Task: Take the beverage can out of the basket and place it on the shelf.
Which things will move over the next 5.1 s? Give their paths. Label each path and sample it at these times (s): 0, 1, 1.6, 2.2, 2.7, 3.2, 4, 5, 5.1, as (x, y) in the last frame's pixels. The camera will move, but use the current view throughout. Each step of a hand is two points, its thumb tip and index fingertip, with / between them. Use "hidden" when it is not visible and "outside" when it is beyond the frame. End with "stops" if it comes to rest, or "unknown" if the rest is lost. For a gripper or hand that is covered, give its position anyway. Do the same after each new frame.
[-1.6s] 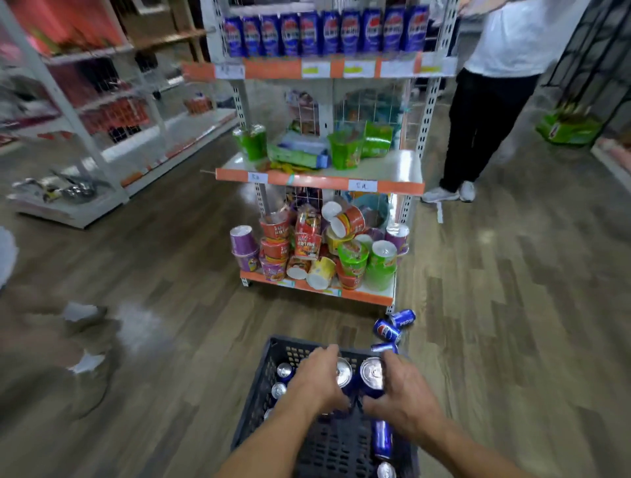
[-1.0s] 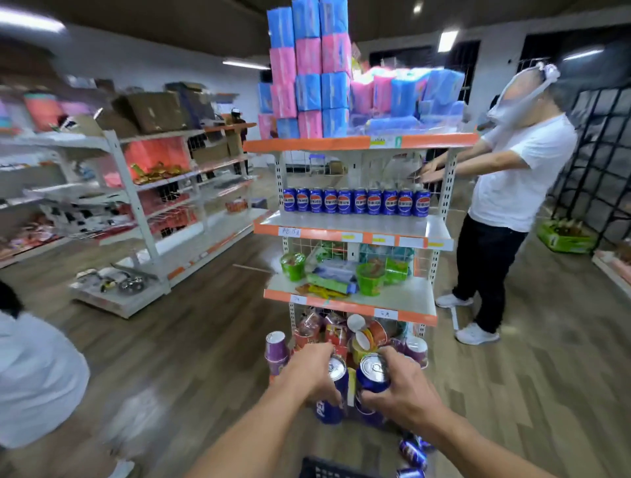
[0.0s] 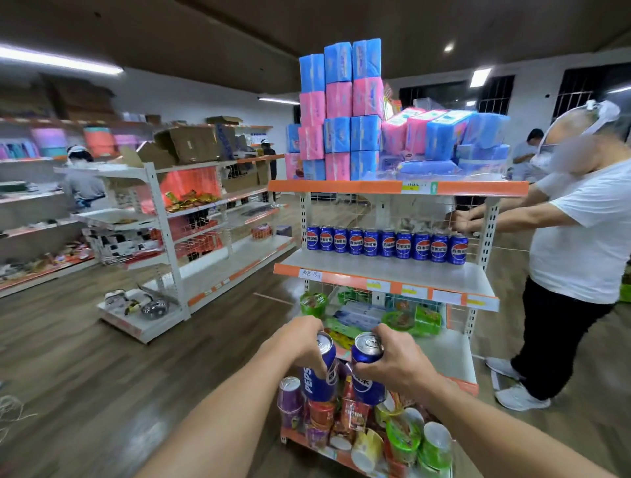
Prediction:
blue Pepsi can: (320, 370) (304, 315) (291, 291) (292, 251) (302, 252) (307, 249) (307, 243) stops
blue Pepsi can: (368, 369) (322, 319) (307, 292) (304, 250) (317, 248) (321, 245) stops
left hand: (327, 374)/(320, 334) (299, 314)/(306, 296) (286, 289)/(292, 274) (287, 247)/(296, 234) (299, 247)/(308, 236) (304, 245)/(310, 238) (310, 237)/(314, 219) (308, 237)/(308, 229) (308, 238)/(305, 235)
right hand: (355, 366)/(369, 345) (307, 315)/(327, 302) (293, 287)/(312, 278) (295, 245)/(309, 238) (309, 244)/(319, 238) (313, 242)/(321, 235) (308, 237)/(327, 227) (315, 239)/(323, 226) (316, 239)/(326, 236)

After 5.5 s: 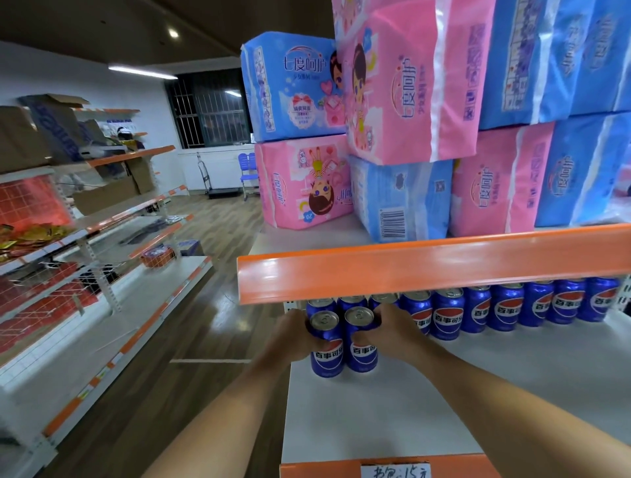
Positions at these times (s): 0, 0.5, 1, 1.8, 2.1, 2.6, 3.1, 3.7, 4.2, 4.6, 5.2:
left hand: (335, 343)/(322, 329) (336, 349)/(319, 329) (348, 364)/(337, 355) outside outside unknown
right hand: (353, 338)/(367, 332) (354, 348)/(364, 336) (401, 375)/(418, 353) outside outside unknown

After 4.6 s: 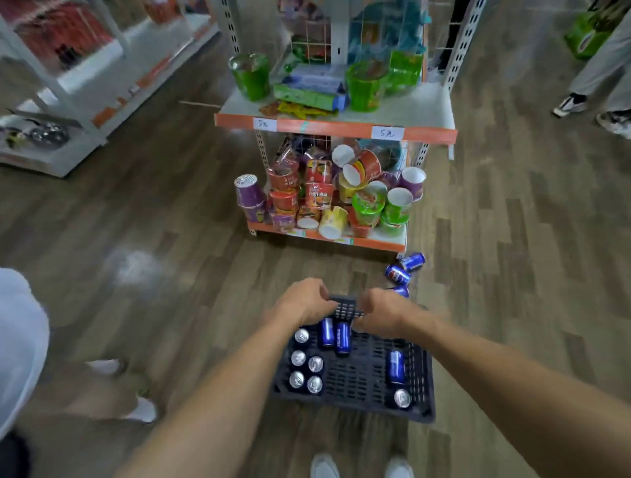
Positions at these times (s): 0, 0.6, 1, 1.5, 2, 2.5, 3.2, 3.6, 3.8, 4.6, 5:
blue Pepsi can: (315, 366) hidden hidden hidden hidden hidden (325, 346) (328, 346) (328, 344) (318, 289) (223, 84)
blue Pepsi can: (343, 337) (343, 337) (343, 337) (343, 334) (349, 336) (352, 348) (348, 344) (347, 342) (352, 334) (360, 292) (344, 125)
left hand: (335, 303)/(327, 298) (325, 358)/(319, 354) (327, 366)/(316, 349) (321, 363)/(315, 348) (322, 358)/(317, 340) (325, 353)/(325, 357) (328, 356)/(323, 336) (333, 345)/(318, 322) (335, 341)/(319, 318) (332, 297)/(319, 263) (279, 138)/(254, 89)
right hand: (354, 323)/(361, 319) (352, 359)/(356, 360) (339, 357)/(348, 350) (328, 346)/(349, 338) (347, 344)/(356, 330) (351, 355)/(347, 333) (344, 356)/(347, 335) (343, 349)/(344, 326) (346, 339)/(349, 319) (350, 309)/(355, 269) (316, 142)/(338, 92)

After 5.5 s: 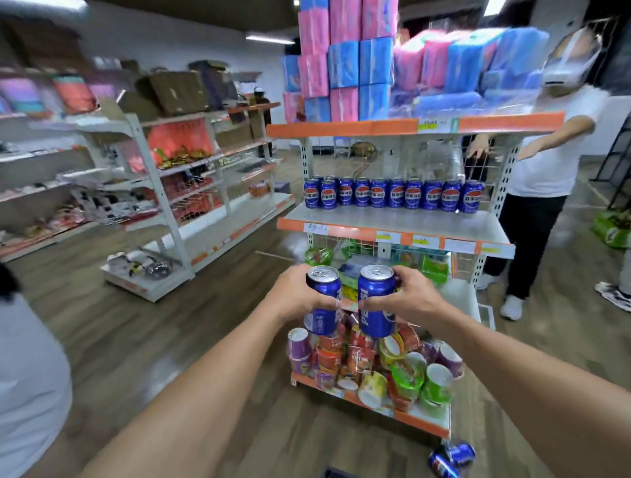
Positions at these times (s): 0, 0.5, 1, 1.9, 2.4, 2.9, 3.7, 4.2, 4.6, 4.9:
blue Pepsi can: (322, 300) (308, 258) (299, 231) (327, 212) (345, 210) (354, 211) stops
blue Pepsi can: (377, 301) (342, 257) (314, 229) (338, 199) (353, 201) (361, 201) stops
left hand: (340, 307)/(328, 286) (315, 253)/(307, 236) (290, 219)/(287, 209) (320, 199)/(319, 190) (337, 197)/(333, 186) (344, 196)/(343, 186) (338, 194)/(349, 182) (348, 196)/(348, 181) (341, 194)/(347, 184) (350, 190)/(347, 180)
right hand: (360, 306)/(375, 282) (326, 260)/(342, 244) (298, 228)/(316, 220) (328, 200)/(338, 193) (337, 197)/(359, 198) (349, 201)/(361, 194) (353, 199)/(364, 187) (356, 197)/(367, 186) stops

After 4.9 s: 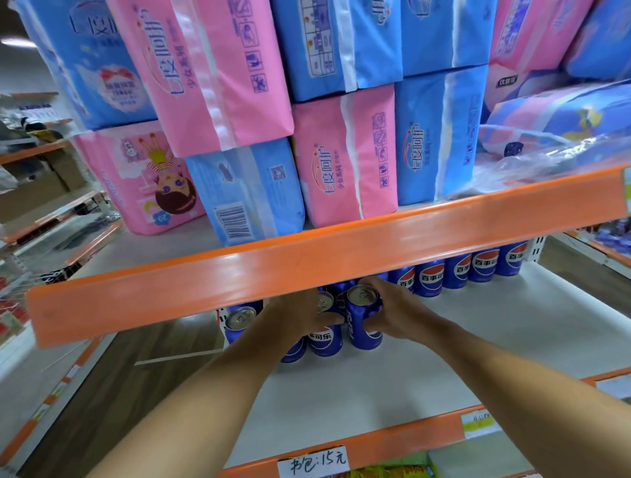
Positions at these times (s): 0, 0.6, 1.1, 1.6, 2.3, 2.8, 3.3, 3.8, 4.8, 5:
left hand: (342, 316)/(317, 288) (336, 320)/(319, 280) (333, 320)/(310, 285) (333, 328)/(309, 290) (385, 330)/(383, 297) outside unknown
right hand: (367, 326)/(360, 287) (357, 324)/(350, 287) (343, 326)/(353, 289) (335, 330)/(354, 290) (396, 355)/(413, 332) outside unknown

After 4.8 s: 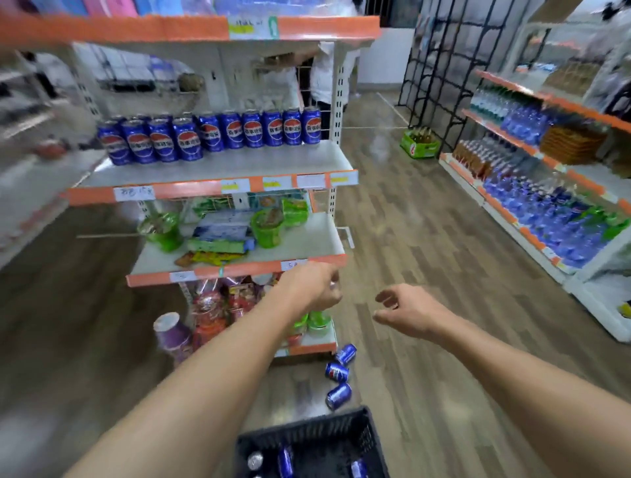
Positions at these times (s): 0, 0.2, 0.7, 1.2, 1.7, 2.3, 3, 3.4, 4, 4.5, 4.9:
blue Pepsi can: (359, 469) (359, 469) (359, 469) (359, 469) (359, 469) (359, 469) outside (354, 477) outside outside outside
left hand: (338, 291)/(334, 285) (313, 306)/(308, 298) (286, 384)/(280, 364) (301, 445)/(294, 424) outside/(324, 469) outside/(348, 459) outside/(362, 452) outside/(344, 448) outside/(340, 466) outside/(324, 460) outside/(313, 474)
right hand: (376, 313)/(377, 299) (358, 330)/(356, 314) (323, 405)/(323, 385) (337, 463)/(335, 449) outside outside outside outside outside outside/(349, 477) outside

